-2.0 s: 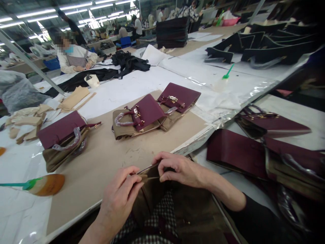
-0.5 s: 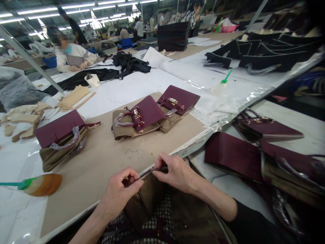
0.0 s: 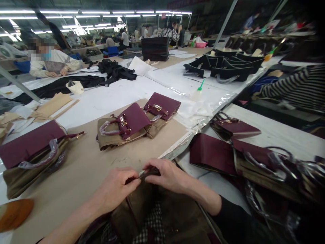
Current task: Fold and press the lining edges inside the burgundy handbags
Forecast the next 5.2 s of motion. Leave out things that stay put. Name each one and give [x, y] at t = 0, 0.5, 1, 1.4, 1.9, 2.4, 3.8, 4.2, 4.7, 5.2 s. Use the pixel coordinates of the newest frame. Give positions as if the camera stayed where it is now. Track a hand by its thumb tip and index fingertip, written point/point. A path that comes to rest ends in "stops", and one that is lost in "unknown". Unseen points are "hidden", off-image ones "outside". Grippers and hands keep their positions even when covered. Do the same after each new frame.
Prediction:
burgundy handbag with olive lining: [160, 210] [162, 205] [163, 209] [161, 212] [160, 211] [160, 208] [159, 214] [165, 211] [167, 234] outside
left hand: [139, 179]/[138, 186] [148, 174]/[149, 176] [151, 178]/[149, 179] [150, 178]/[148, 179] [149, 177]/[150, 176] [149, 176]/[154, 177] [135, 189]/[126, 193] [165, 176]/[160, 174] [158, 192]/[160, 189] [142, 225]/[156, 195]
right hand: [148, 180]/[145, 171] [162, 176]/[156, 168] [164, 176]/[166, 172] [164, 175]/[165, 174] [163, 182]/[163, 178] [164, 173]/[167, 170] [160, 172]/[156, 175] [178, 174]/[172, 169] [214, 240]/[203, 211] [202, 240]/[187, 214]

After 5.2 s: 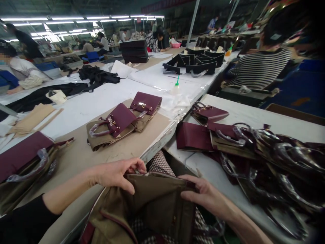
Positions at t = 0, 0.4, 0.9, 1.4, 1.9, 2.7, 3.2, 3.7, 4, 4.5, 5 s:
burgundy handbag with olive lining: [145, 210] [149, 202] [149, 201] [146, 201] [144, 204] [144, 208] [147, 202] [147, 201] [147, 200] [150, 196] [154, 193]
left hand: [135, 194]/[145, 173] [153, 182]/[152, 178] [154, 175]/[146, 175] [153, 175]/[144, 173] [153, 184]/[165, 182] [154, 183]/[158, 189] [151, 188]/[151, 175] [131, 180]/[133, 175] [130, 178]/[132, 174] [130, 179]/[137, 173] [121, 197]/[128, 169]
right hand: [182, 194]/[172, 182] [181, 192]/[169, 181] [180, 185]/[169, 185] [179, 188]/[169, 185] [178, 193]/[167, 187] [179, 191]/[168, 189] [161, 184]/[159, 186] [168, 179]/[160, 181] [169, 180]/[166, 184] [170, 176]/[166, 181] [173, 176]/[165, 176]

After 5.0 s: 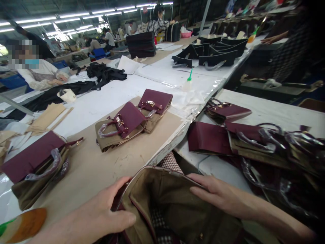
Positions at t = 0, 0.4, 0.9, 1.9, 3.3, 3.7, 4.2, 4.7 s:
burgundy handbag with olive lining: [170, 210] [171, 212] [170, 222] [163, 214] [164, 216] [166, 216] stops
left hand: [134, 217]/[140, 178] [137, 205]/[141, 189] [118, 213]/[132, 192] [128, 200]/[137, 195] [130, 189]/[123, 200] [131, 186]/[122, 195] [132, 191]/[131, 184] [136, 190]/[135, 191]
right hand: [191, 189]/[181, 187] [190, 200]/[186, 191] [202, 199]/[191, 199] [181, 187]/[167, 166] [154, 183]/[160, 184] [156, 179]/[162, 182] stops

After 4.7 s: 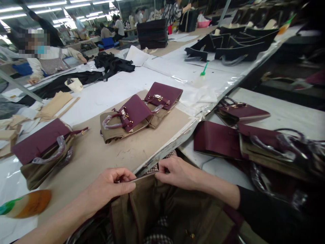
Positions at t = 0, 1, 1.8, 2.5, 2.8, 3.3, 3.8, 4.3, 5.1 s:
burgundy handbag with olive lining: [168, 213] [172, 214] [171, 217] [192, 216] [201, 215] [168, 216] [164, 202] [162, 200] [167, 200]
left hand: [137, 184]/[136, 185] [142, 184]/[143, 192] [126, 189]/[127, 204] unknown
right hand: [160, 175]/[166, 178] [161, 174]/[167, 175] [162, 178]/[168, 186] unknown

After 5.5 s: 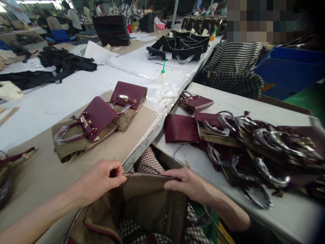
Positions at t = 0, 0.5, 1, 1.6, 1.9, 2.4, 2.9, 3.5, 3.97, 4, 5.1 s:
burgundy handbag with olive lining: [133, 210] [134, 211] [130, 210] [126, 213] [125, 215] [124, 218] [125, 219] stops
left hand: [126, 177]/[118, 181] [125, 177]/[115, 182] [127, 180]/[120, 184] [122, 181]/[114, 185] [121, 182]/[114, 186] [121, 185]/[112, 189] [121, 185]/[113, 189] [121, 184]/[113, 189] [121, 184]/[113, 188] [121, 184]/[112, 189] [122, 184]/[113, 180]
right hand: [164, 186]/[155, 179] [170, 184]/[160, 184] [168, 178]/[159, 171] [146, 179]/[144, 177] [144, 182]/[142, 179] [145, 182]/[142, 180] [145, 183]/[142, 180] [144, 180]/[143, 182] [144, 180]/[139, 170] [144, 179]/[138, 167] [128, 183]/[121, 183]

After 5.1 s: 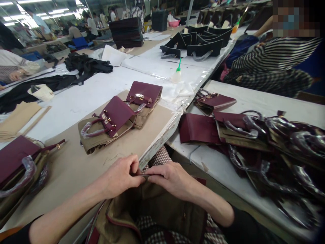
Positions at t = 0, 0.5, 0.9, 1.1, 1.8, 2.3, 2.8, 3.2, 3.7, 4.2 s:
burgundy handbag with olive lining: [150, 211] [150, 213] [149, 214] [148, 214] [147, 213] [150, 217] [151, 221] [151, 218] stops
left hand: [143, 178]/[135, 173] [145, 182]/[138, 183] [134, 180]/[130, 188] [135, 183]/[134, 190] [126, 184]/[116, 195] [125, 187]/[112, 199] [128, 189]/[115, 199] [143, 187]/[134, 188] [140, 194]/[134, 191] [138, 187]/[138, 188]
right hand: [149, 178]/[142, 177] [145, 188]/[150, 187] [145, 182]/[151, 188] [146, 184]/[146, 187] [156, 179]/[159, 183] [184, 189]/[189, 198] [178, 196]/[161, 178] [146, 188]/[152, 187] [148, 194]/[151, 190] [149, 192]/[152, 192]

